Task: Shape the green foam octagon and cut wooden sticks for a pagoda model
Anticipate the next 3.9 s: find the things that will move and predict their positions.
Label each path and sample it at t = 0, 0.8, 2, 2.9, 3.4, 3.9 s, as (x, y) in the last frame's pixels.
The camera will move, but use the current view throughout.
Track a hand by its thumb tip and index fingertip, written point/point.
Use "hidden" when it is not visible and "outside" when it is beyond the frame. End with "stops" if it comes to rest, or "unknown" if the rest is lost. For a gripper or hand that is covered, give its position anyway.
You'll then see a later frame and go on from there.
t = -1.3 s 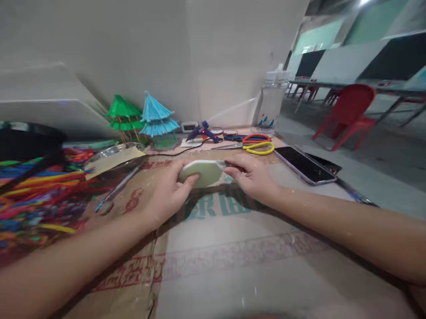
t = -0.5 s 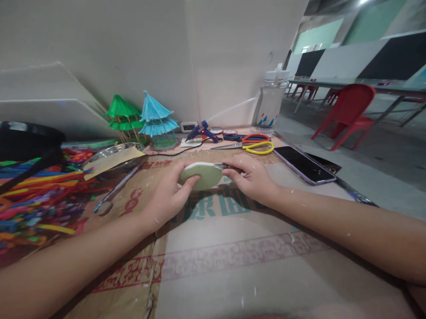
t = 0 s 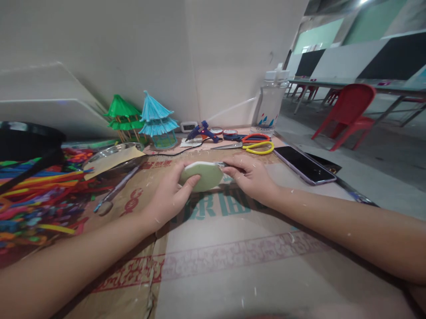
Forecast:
small metal craft knife: (226, 166) (221, 170) (222, 170) (226, 167) (227, 164) (220, 173)
left hand: (197, 175)/(196, 171) (200, 181)/(202, 178) (199, 179)/(200, 177) stops
right hand: (223, 168)/(218, 165) (220, 177)/(215, 169) (221, 175)/(215, 168) (221, 174)/(218, 165) (222, 172)/(220, 165) (223, 177)/(214, 172)

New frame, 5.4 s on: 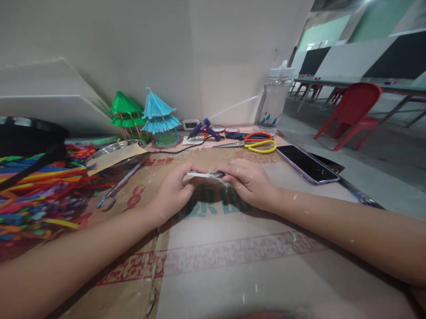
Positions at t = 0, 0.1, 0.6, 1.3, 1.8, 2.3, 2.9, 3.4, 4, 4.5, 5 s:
small metal craft knife: (220, 175) (220, 175) (230, 161) (225, 165) (225, 168) (222, 170) (227, 164) stops
left hand: (197, 177)/(205, 175) (198, 178)/(205, 176) (204, 173)/(202, 163) (198, 172)/(199, 172) (197, 174)/(200, 173) (197, 175)/(202, 172) (203, 174)/(200, 171) (203, 177)/(201, 174) stops
right hand: (222, 179)/(213, 173) (223, 178)/(214, 174) (222, 168)/(221, 161) (226, 168)/(219, 165) (226, 170)/(220, 168) (223, 174)/(217, 170) (226, 167)/(220, 163) (224, 170)/(218, 165) stops

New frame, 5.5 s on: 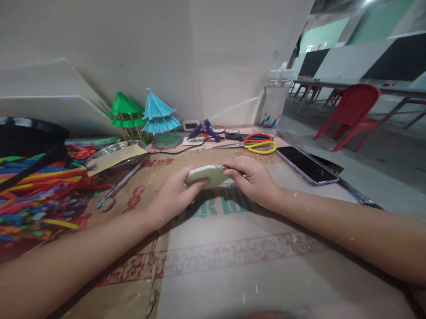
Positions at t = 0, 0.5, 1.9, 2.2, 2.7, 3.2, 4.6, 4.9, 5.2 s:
left hand: (204, 180)/(204, 179) (203, 177)/(202, 173) (204, 179)/(203, 174) (205, 178)/(203, 174) (205, 179)/(203, 175) (202, 181)/(204, 178) (200, 171)/(199, 167) (199, 171)/(199, 169) (198, 172)/(198, 170)
right hand: (223, 171)/(218, 169) (225, 169)/(220, 165) (224, 171)/(219, 166) (224, 170)/(217, 168) (224, 172)/(218, 167) (224, 172)/(218, 169) (229, 164)/(222, 162) stops

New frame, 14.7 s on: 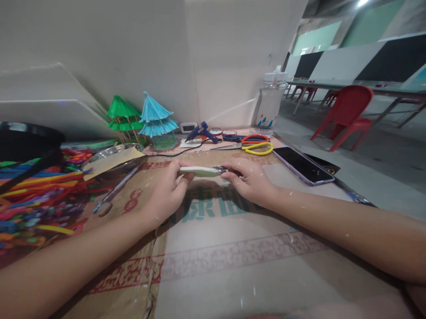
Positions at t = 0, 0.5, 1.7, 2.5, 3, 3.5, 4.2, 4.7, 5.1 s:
left hand: (190, 173)/(193, 170) (191, 174)/(193, 171) (191, 174)/(194, 172) (191, 174)/(192, 172) (191, 176)/(196, 174) stops

